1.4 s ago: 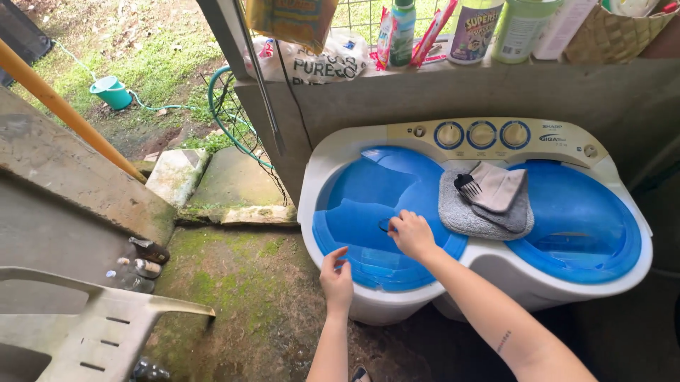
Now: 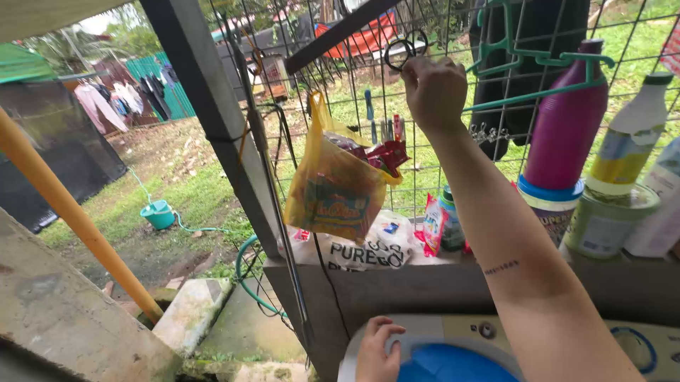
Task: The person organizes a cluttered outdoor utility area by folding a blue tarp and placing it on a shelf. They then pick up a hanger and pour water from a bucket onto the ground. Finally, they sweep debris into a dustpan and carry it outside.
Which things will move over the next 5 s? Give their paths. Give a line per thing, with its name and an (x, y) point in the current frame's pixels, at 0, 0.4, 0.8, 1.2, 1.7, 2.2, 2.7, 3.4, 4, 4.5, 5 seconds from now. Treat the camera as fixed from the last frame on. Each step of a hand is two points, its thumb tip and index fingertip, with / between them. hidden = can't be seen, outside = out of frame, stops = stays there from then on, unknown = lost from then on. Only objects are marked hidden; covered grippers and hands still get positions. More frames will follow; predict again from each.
left hand: (395, 343)/(400, 331) (389, 335)/(393, 328) (387, 355)/(391, 343) outside outside outside outside outside outside unknown
right hand: (403, 70)/(408, 71) (396, 82)/(402, 83) (377, 179)/(372, 157) (256, 360)/(239, 355) outside outside outside outside outside unknown

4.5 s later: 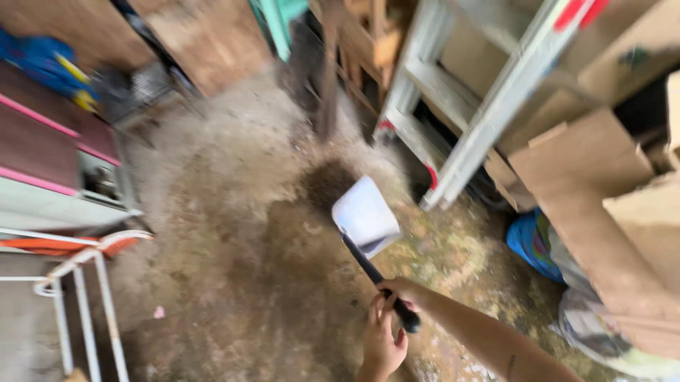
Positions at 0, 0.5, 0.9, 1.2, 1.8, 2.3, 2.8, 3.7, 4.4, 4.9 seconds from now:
light blue dustpan with long black handle: (363, 221) (327, 249) (323, 248) (323, 234) (315, 227) (321, 218) (313, 217) (332, 200) (333, 197) (342, 199)
brown stick broom: (328, 69) (328, 69) (328, 69) (370, 134) (378, 129) (368, 135) (404, 185) (428, 192) (387, 196) (384, 196)
left hand: (402, 328)/(390, 296) (292, 254)/(283, 254) (294, 244)/(283, 244) (307, 245)/(291, 246) (293, 228)/(282, 234) (290, 212)/(280, 219) (286, 174)/(275, 176) (315, 163)/(309, 162) (325, 154)/(322, 152) (322, 138)/(321, 142)
right hand: (380, 287)/(384, 296) (339, 230)/(342, 218) (380, 137)/(373, 127) (366, 115)/(361, 102) (386, 109)/(381, 108) (379, 143)/(375, 128) (431, 202)/(420, 181) (417, 205)/(427, 210) (380, 217)/(387, 217) (391, 227)/(393, 207)

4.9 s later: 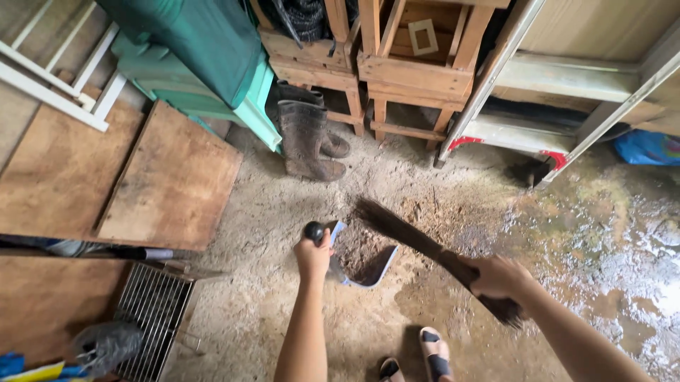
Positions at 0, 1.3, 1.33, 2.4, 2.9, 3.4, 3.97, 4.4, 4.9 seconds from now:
light blue dustpan with long black handle: (359, 255) (354, 269) (357, 268) (364, 247) (368, 246) (374, 250) (377, 248) (380, 249) (363, 247)
brown stick broom: (438, 254) (413, 285) (419, 285) (416, 262) (450, 305) (466, 290) (472, 290) (444, 338) (409, 316)
left hand: (328, 230)/(327, 232) (349, 241)/(346, 240) (347, 240)/(345, 241) (355, 241)/(353, 237) (349, 242)/(348, 239) (352, 255)/(351, 251) (371, 260)/(369, 254) (349, 257)/(350, 252) (346, 257)/(345, 253)
right hand: (476, 290)/(454, 259) (445, 318)/(426, 287) (455, 320)/(437, 288) (417, 292)/(426, 286) (462, 356)/(463, 322) (455, 320)/(468, 326) (461, 325)/(470, 312) outside/(456, 367) (403, 351)/(416, 340)

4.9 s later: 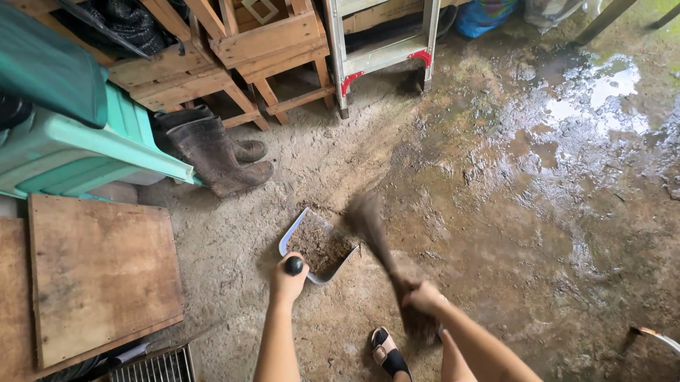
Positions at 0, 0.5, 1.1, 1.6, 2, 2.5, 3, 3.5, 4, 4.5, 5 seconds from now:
light blue dustpan with long black handle: (316, 246) (309, 250) (279, 267) (267, 283) (271, 277) (284, 256) (278, 259) (267, 284) (260, 289) (271, 292) (283, 290)
brown stick broom: (391, 272) (407, 234) (387, 211) (372, 241) (354, 271) (350, 179) (352, 188) (347, 227) (343, 253) (382, 221) (405, 263)
left hand: (307, 266)/(304, 263) (308, 261)/(306, 257) (254, 285)/(251, 282) (263, 278)/(258, 273) (266, 271)/(262, 270) (262, 276)/(257, 273) (264, 291)/(260, 292) (268, 298)/(261, 296) (267, 301)/(262, 299) (258, 323)/(254, 320) (260, 322)/(257, 319)
right hand: (403, 303)/(409, 285) (413, 264)/(419, 255) (397, 243)/(404, 232) (408, 265)/(406, 252) (387, 293)/(375, 276) (368, 196)/(375, 187) (385, 197)/(370, 186) (381, 229)/(365, 224) (380, 259)/(360, 242) (395, 244)/(410, 242) (422, 292)/(421, 269)

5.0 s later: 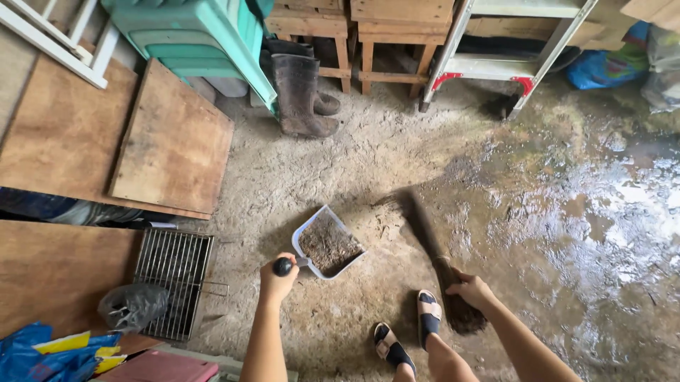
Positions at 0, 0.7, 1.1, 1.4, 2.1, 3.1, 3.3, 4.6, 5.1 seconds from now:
light blue dustpan with long black handle: (324, 245) (329, 248) (332, 259) (335, 251) (343, 295) outside outside outside outside
brown stick broom: (438, 260) (413, 172) (408, 237) (408, 168) (379, 177) (380, 315) (358, 270) outside outside
left hand: (297, 265)/(295, 262) (313, 284)/(308, 282) (330, 277)/(323, 279) (332, 279)/(324, 279) (352, 345)/(348, 347) outside outside outside outside
right hand: (448, 290)/(451, 270) (436, 192)/(427, 171) (439, 248)/(430, 242) (447, 168)/(437, 163) (407, 181)/(395, 170) (402, 294)/(384, 295) (390, 254)/(368, 252) outside outside

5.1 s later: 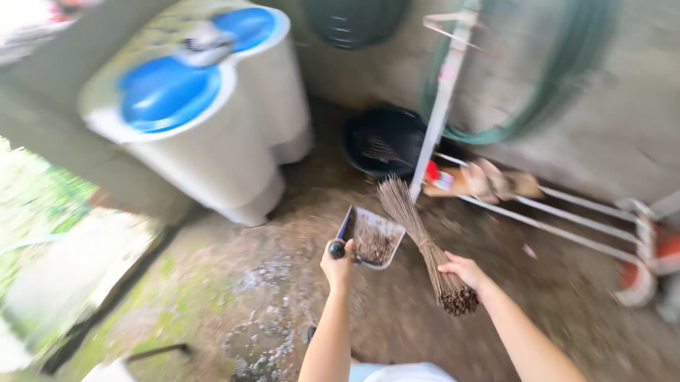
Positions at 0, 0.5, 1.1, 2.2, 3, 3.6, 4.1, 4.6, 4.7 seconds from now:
light blue dustpan with long black handle: (369, 238) (237, 245) (81, 299) outside (47, 128) (64, 54) (81, 55) (74, 25) (63, 14)
brown stick broom: (427, 245) (300, 224) (156, 247) (63, 174) (115, 133) (129, 121) (138, 115) (133, 94) (129, 79)
left hand: (351, 242)/(346, 246) (227, 252)/(225, 259) (77, 311)/(76, 317) outside (30, 114)/(30, 116) outside (116, 37)/(116, 32) (72, 45)/(72, 39) (60, 43)/(59, 35)
right hand: (443, 267)/(442, 254) (314, 232)/(316, 221) (174, 244)/(172, 239) (63, 180)/(85, 175) (108, 140)/(128, 142) (123, 120)/(142, 126) (125, 121)/(145, 128) (116, 108)/(138, 107) (112, 99)/(133, 95)

